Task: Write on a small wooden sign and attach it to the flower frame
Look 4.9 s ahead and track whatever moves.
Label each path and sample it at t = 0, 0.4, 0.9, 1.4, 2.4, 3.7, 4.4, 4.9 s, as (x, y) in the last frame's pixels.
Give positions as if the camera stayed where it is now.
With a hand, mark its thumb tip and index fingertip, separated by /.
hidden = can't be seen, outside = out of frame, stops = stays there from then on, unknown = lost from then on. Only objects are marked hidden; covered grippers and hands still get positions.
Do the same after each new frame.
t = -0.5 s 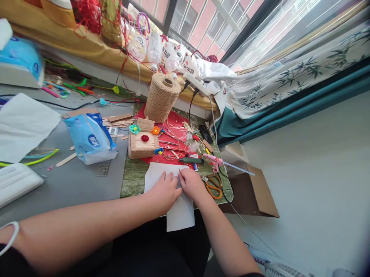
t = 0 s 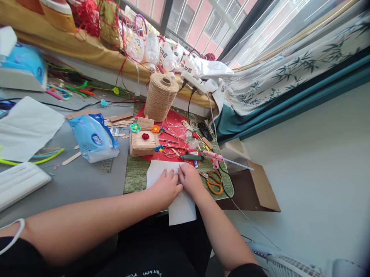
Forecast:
small wooden stick piece: hidden (197, 169) (188, 179) (194, 177) (185, 171) (195, 179) (189, 180) hidden
left hand: (177, 194)/(178, 187) (178, 193)/(177, 187) (189, 184)/(187, 179) (188, 179)/(185, 180) (179, 190)/(178, 187) (185, 188)/(182, 183) (188, 181)/(186, 180) (179, 185)/(179, 182)
right hand: (180, 171)/(182, 177) (200, 166)/(196, 172) (191, 174)/(190, 183) (197, 175)/(194, 180) (186, 174)/(182, 177) (199, 177)/(198, 179) (191, 183)/(189, 180) (185, 172)/(180, 172)

